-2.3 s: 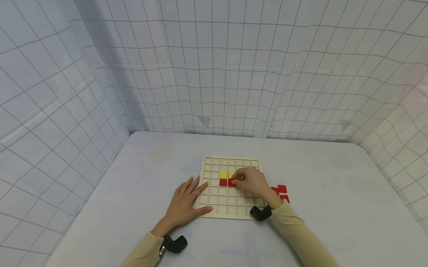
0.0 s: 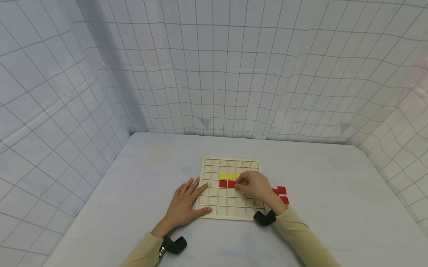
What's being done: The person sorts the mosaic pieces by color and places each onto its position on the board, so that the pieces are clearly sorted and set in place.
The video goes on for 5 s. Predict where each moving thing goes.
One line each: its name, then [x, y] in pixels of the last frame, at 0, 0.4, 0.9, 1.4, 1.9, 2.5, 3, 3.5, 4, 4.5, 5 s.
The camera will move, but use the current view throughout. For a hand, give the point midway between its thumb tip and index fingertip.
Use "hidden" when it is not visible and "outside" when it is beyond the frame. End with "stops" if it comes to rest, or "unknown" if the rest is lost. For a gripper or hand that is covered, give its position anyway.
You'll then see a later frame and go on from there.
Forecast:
red square mosaic tile: [276, 191] [276, 191] [276, 191] [276, 191] [274, 190] [273, 187] [271, 185] [270, 183] [264, 182] [257, 182] [247, 182]
right hand: [229, 186] [240, 187] [255, 189] [265, 193] [266, 191] [265, 187] [264, 185] [263, 183] [257, 182] [250, 182] [242, 183]

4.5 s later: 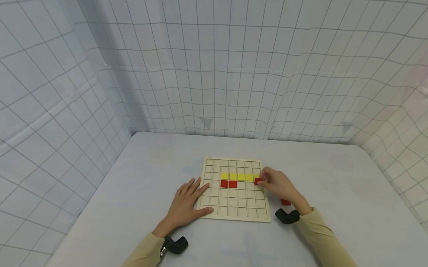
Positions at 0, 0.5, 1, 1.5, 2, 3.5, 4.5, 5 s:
red square mosaic tile: [258, 182] [249, 182] [243, 184] stops
right hand: [252, 182] [243, 183] [237, 185] [236, 184] [236, 184] [255, 182] [274, 188] [274, 189]

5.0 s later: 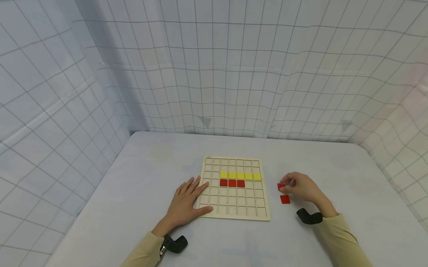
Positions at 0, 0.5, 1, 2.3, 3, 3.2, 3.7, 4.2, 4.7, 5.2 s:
red square mosaic tile: [282, 187] [281, 187] [279, 185] [253, 182] [250, 184] stops
right hand: [274, 187] [274, 188] [273, 186] [247, 182] [244, 183] [244, 183] [244, 182] [244, 183] [245, 185] [252, 186]

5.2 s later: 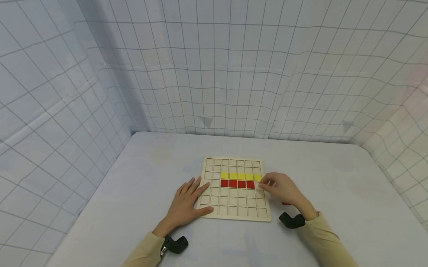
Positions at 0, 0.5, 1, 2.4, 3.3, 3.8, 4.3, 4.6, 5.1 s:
red square mosaic tile: [285, 203] [285, 203] [285, 203] [286, 198] [285, 195] [280, 191] [271, 184] [266, 182] [260, 183]
right hand: [253, 187] [266, 192] [272, 199] [277, 200] [275, 197] [271, 193] [263, 188] [258, 186] [253, 185]

